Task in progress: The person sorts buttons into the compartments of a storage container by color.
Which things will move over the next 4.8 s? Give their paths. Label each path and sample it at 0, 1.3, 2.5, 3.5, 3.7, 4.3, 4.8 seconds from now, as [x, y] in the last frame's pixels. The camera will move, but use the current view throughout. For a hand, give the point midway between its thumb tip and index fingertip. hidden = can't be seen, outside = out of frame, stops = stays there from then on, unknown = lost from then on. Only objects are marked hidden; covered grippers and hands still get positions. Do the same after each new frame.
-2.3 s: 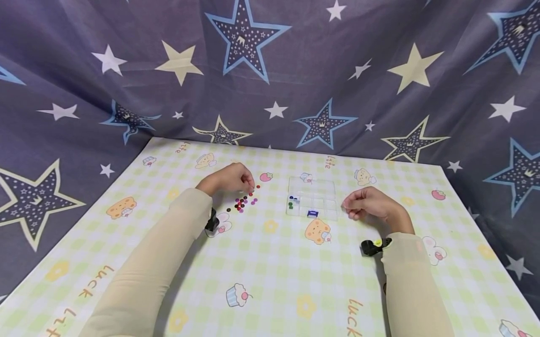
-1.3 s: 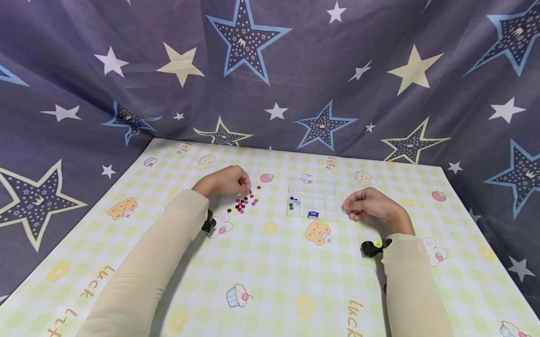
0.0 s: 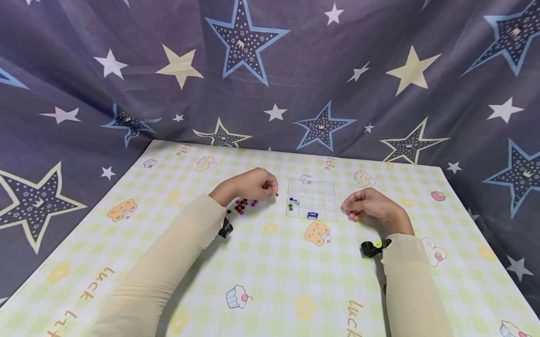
green button: [277, 195] [296, 209] stops
pink button: [256, 201] [256, 201] [256, 201] [254, 202] [255, 202] [271, 199] [292, 199]
left hand: [267, 194] [265, 199] [248, 200] [245, 202] [246, 201] [261, 198] [280, 199]

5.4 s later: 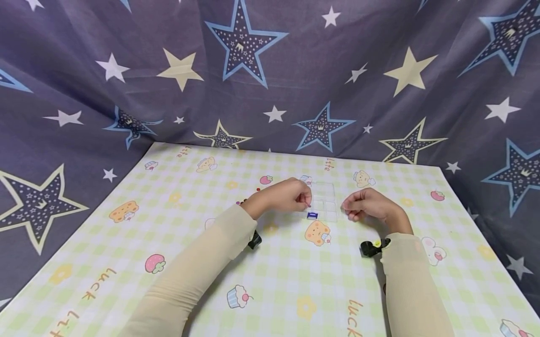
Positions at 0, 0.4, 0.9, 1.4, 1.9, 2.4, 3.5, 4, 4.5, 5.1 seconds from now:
pinkish-purple button: [253, 207] [253, 207] [253, 207] [253, 207] [253, 207] [253, 206] [262, 206] [281, 201] [299, 204] [308, 205]
left hand: [298, 205] [297, 203] [278, 200] [257, 203] [246, 207] [246, 206] [253, 206] [270, 200] [289, 203] [298, 204]

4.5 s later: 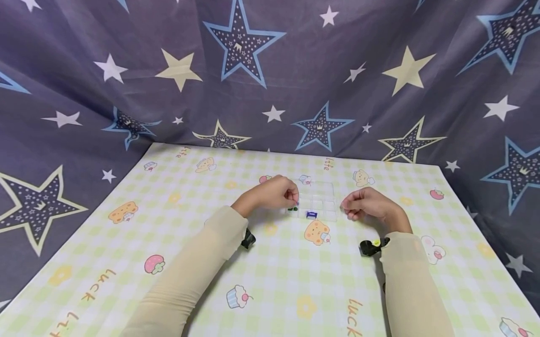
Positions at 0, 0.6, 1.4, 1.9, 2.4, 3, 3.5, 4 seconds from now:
left hand: [288, 203] [297, 204] [289, 201] [269, 198] [243, 196] [230, 201] [228, 203] [227, 203]

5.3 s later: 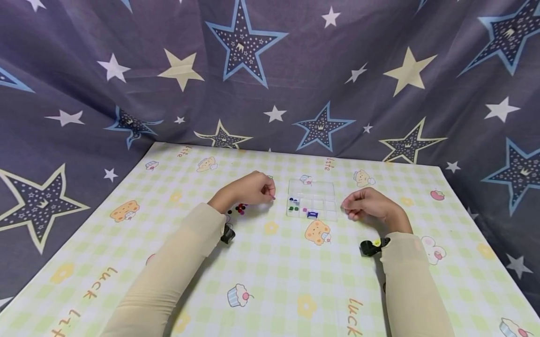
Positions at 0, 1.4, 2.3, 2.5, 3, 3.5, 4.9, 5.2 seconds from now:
light pink button: [274, 198] [302, 211] stops
purple button: [246, 203] [246, 203] [246, 203] [246, 203] [246, 203] [247, 203] [270, 201] [281, 199]
left hand: [264, 198] [291, 203] [256, 200] [248, 203] [237, 202] [241, 204] [263, 200] [273, 198]

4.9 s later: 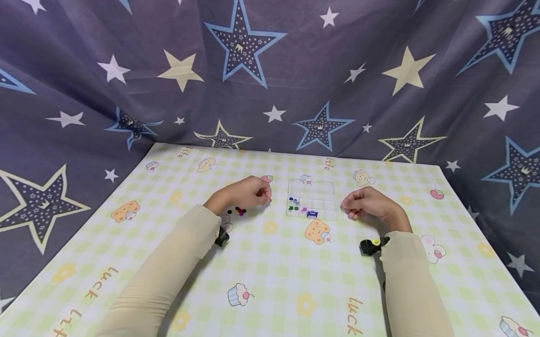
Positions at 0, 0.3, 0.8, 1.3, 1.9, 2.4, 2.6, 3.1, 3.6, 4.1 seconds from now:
purple button: [270, 200] [281, 198] [299, 200] [306, 206] [306, 212] stops
left hand: [262, 200] [273, 198] [290, 200] [299, 202] [283, 201] [258, 202] [249, 205] [236, 212] stops

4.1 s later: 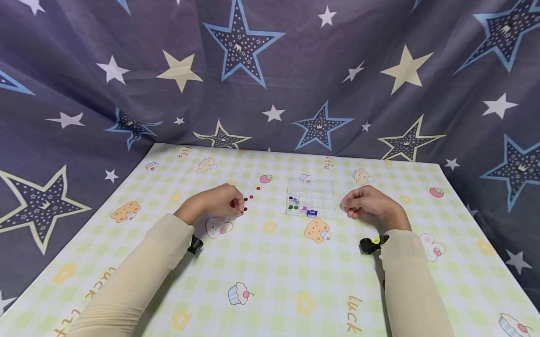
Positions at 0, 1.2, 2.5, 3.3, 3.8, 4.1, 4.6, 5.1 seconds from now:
magenta button: [241, 213] [241, 214] [292, 200] [308, 201] [308, 207] stops
left hand: [234, 213] [233, 214] [282, 200] [300, 200] [299, 198] [293, 188] [272, 179] [257, 177]

